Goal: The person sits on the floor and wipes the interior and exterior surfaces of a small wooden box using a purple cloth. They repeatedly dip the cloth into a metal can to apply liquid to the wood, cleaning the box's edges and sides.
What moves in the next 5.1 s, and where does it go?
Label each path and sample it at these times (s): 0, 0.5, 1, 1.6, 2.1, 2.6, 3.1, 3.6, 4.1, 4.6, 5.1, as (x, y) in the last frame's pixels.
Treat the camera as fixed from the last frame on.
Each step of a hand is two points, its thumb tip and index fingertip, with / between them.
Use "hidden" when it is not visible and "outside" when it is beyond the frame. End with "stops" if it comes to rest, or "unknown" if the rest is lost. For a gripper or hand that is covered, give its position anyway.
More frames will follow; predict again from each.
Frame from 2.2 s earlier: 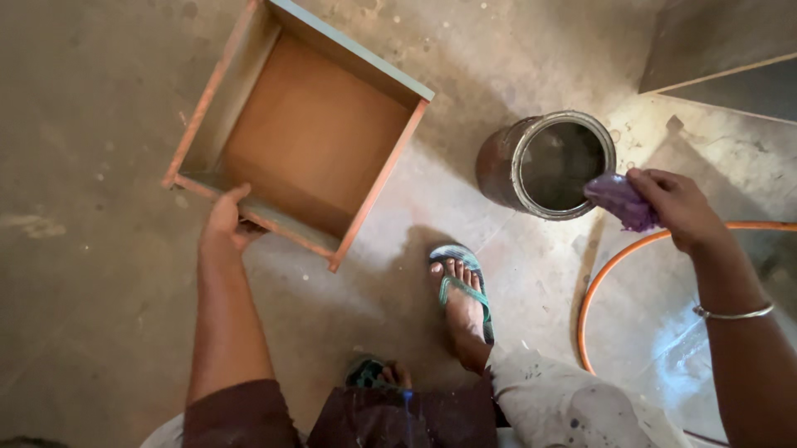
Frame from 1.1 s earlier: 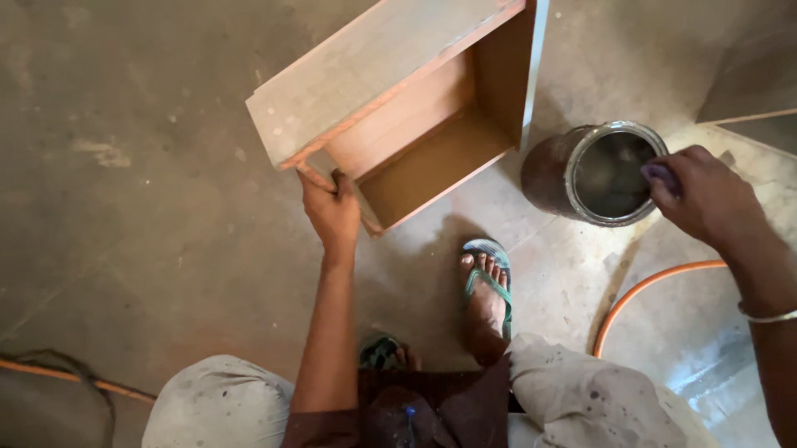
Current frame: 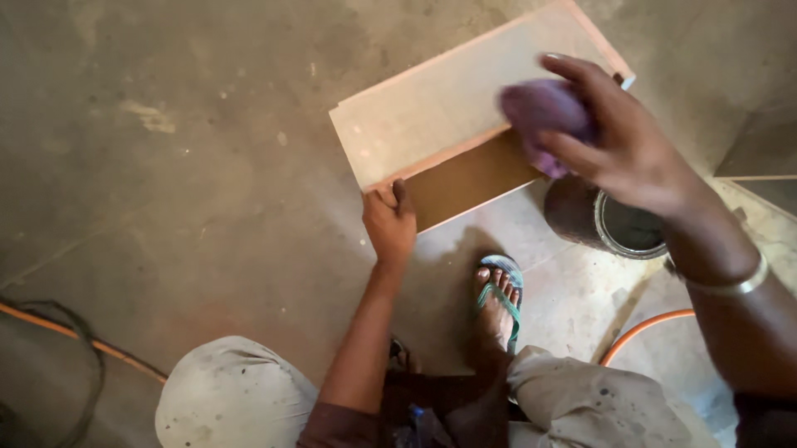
small wooden drawer with blue-grey front: (473, 118) (485, 120) (493, 129) (486, 122) (483, 127) (477, 132) (479, 132) (471, 129) (481, 135) (476, 127) (475, 130)
purple cloth: (545, 121) (389, 169) (466, 104) (410, 96) (436, 80) (589, 7) (645, 105) (584, 54) (438, 145) (515, 51) (598, 7)
left hand: (399, 183)/(388, 193) (404, 195)/(383, 179) (413, 201)/(399, 188) (403, 201)/(382, 184) (401, 203)/(378, 186) (402, 201)/(396, 209) (404, 201)/(402, 220) (400, 200)/(398, 216) (395, 195)/(388, 200) (398, 198)/(386, 200) (396, 199)/(382, 191)
right hand: (554, 145)/(550, 86) (406, 208)/(385, 176) (464, 137)/(442, 99) (408, 120)/(397, 94) (441, 95)/(444, 84) (600, 24)/(588, 8) (682, 137)/(632, 101) (613, 81)/(567, 48) (444, 193)/(420, 149) (512, 69)/(515, 25) (579, 18)/(588, 10)

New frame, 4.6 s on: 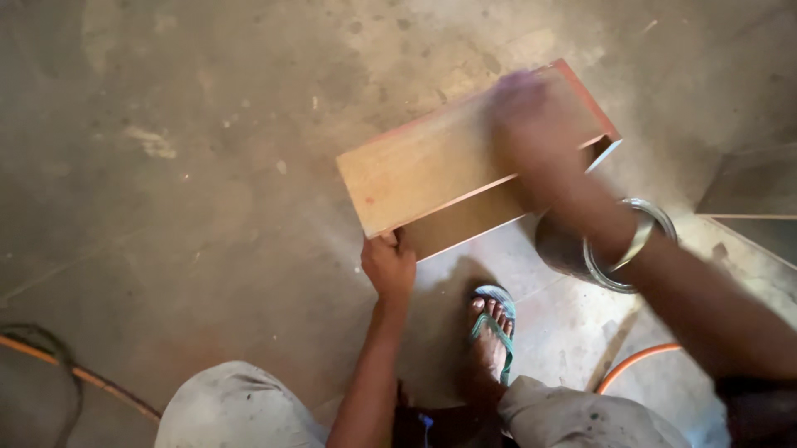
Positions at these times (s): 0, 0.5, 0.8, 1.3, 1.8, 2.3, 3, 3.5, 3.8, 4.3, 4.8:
small wooden drawer with blue-grey front: (477, 162) (477, 165) (459, 155) (442, 131) (422, 152) (457, 141) (466, 140) (473, 117) (467, 84) (467, 99) (466, 99)
purple cloth: (514, 95) (587, 58) (669, 163) (626, 249) (662, 250) (675, 257) (659, 277) (670, 299) (692, 283) (639, 46) (629, 53)
left hand: (401, 228)/(389, 229) (399, 228)/(385, 221) (398, 209)/(377, 219) (374, 149)/(357, 134) (383, 217)/(364, 213) (490, 232)/(487, 231) (466, 226)/(455, 217) (448, 113)/(431, 97) (471, 89)/(452, 19) (481, 103)/(452, 34) (476, 102)/(448, 31)
right hand: (511, 110)/(514, 72) (570, 67)/(577, 60) (692, 147)/(671, 145) (619, 242)/(617, 227) (670, 237)/(662, 235) (671, 243)/(657, 239) (654, 280)/(652, 263) (684, 288)/(682, 277) (715, 268)/(693, 254) (637, 58)/(651, 25) (633, 90)/(643, 46)

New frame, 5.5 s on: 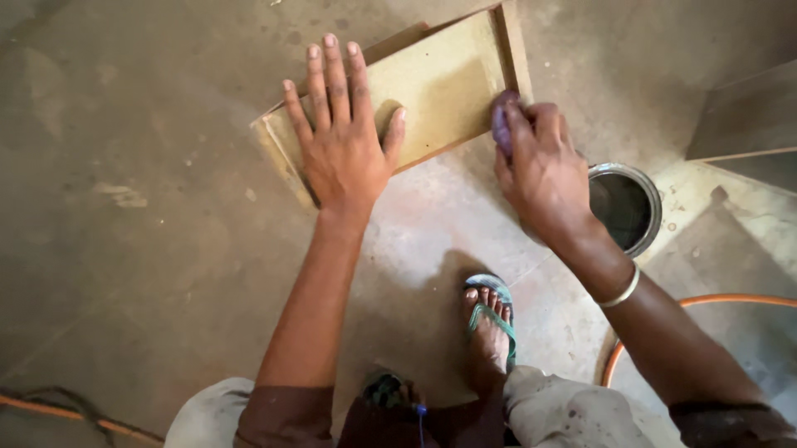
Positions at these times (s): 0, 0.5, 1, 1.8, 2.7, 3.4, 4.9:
small wooden drawer with blue-grey front: (398, 100) (400, 102) (392, 94) (396, 70) (376, 83) (397, 76) (399, 80)
purple cloth: (504, 122) (500, 109) (444, 30) (276, 86) (279, 110) (446, 97) (263, 110)
left hand: (405, 109)/(354, 46) (402, 111)/(350, 48) (378, 161)/(364, 125) (395, 201)/(388, 179) (356, 199)/(334, 173) (249, 64)/(222, 41) (249, 81)/(253, 51)
right hand: (500, 148)/(508, 92) (494, 121)/(497, 77) (446, 75)/(426, 19) (309, 118)/(289, 97) (309, 135)/(285, 121) (460, 123)/(442, 112) (312, 159)/(268, 146)

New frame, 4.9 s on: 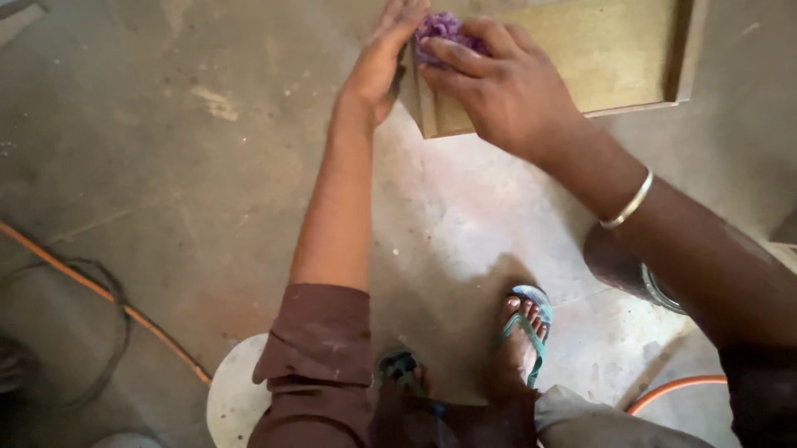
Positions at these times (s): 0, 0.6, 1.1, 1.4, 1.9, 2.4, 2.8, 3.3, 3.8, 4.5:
small wooden drawer with blue-grey front: (554, 60) (559, 67) (566, 69) (557, 69) (556, 98) (558, 129) (522, 157) (496, 152) outside outside
purple cloth: (443, 40) (443, 63) (461, 67) (461, 133) (521, 75) (609, 249) (529, 281) (520, 289) (589, 276) (705, 277)
left hand: (421, 12)/outside (395, 3)/outside (435, 15)/outside (437, 25)/outside (445, 57)/outside (466, 147)/(426, 75) (443, 156)/(421, 145) (420, 132)/(408, 134) outside (253, 59)/(233, 41)
right hand: (466, 105)/(431, 78) (472, 96)/(424, 78) (470, 125)/(455, 106) (488, 165)/(460, 133) (526, 93)/(526, 45) (628, 245)/(606, 216) (546, 275)/(532, 245) (530, 284)/(510, 255) (620, 289)/(598, 262) (735, 272)/(706, 264)

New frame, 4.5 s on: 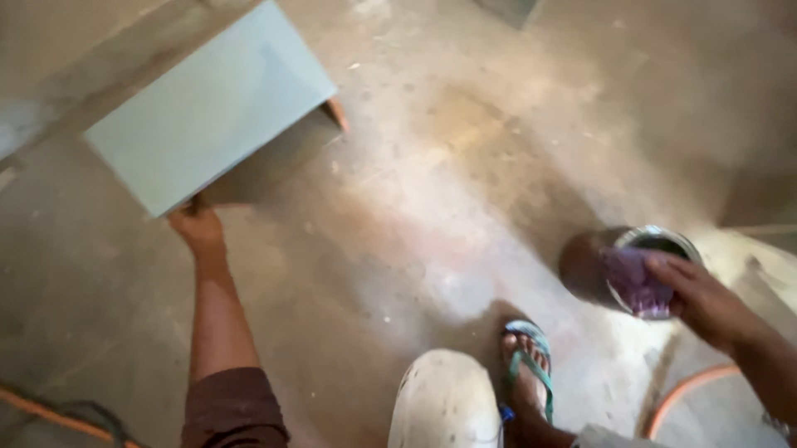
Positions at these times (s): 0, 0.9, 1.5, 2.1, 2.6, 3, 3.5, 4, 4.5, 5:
small wooden drawer with blue-grey front: (218, 115) (212, 117) (207, 126) (204, 113) (210, 101) (250, 109) stops
small wooden drawer with patchy blue-grey front: (511, 10) (511, 10) (511, 10) (511, 10) (511, 10) (511, 10) outside outside (483, 123) (506, 216)
purple cloth: (640, 280) (623, 271) (616, 281) (598, 273) (593, 268) (597, 274) hidden hidden hidden (616, 301)
left hand: (203, 191)/(182, 181) (242, 153)/(187, 107) (254, 171)/(191, 108) (250, 169)/(175, 110) (323, 116)/(297, 86) (515, 24)/outside outside outside (406, 164)/(403, 140) (428, 174)/(422, 174)
right hand: (658, 269)/(638, 267) (624, 276)/(624, 269) (617, 288)/(619, 282) (610, 275)/(608, 267) (600, 269)/(602, 270) (612, 282)/(609, 281) (606, 286)/(599, 277) (612, 292)/(604, 271) (603, 292)/(603, 286) (616, 306)/(620, 302)

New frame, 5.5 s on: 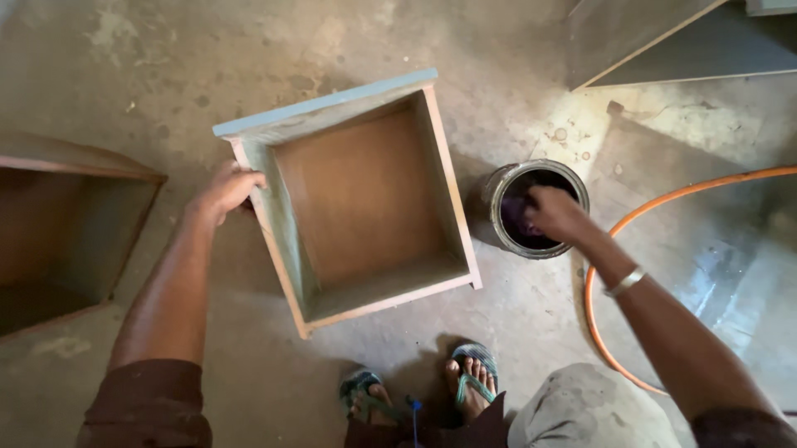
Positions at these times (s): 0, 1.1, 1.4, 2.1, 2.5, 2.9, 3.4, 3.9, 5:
small wooden drawer with patchy blue-grey front: (355, 203) (352, 220) (356, 224) (379, 279) stops
purple cloth: (524, 214) (539, 203) (536, 208) (548, 236) (612, 249) (546, 193) (427, 181) (408, 181) (370, 190)
left hand: (261, 181)/(259, 179) (454, 233)/(432, 209) (470, 229)/(438, 204) (467, 237)/(439, 208) (500, 235)/(498, 207) (564, 217)/(537, 171) (390, 180)/(383, 155) (376, 162)/(377, 153) (342, 144)/(329, 133)
right hand: (532, 211)/(528, 200) (532, 215)/(531, 186) (540, 220)/(534, 213) (547, 246)/(541, 231) (634, 233)/(602, 225) (577, 196)/(569, 147) (472, 173)/(458, 163) (422, 178)/(420, 157) (406, 114)/(385, 113)

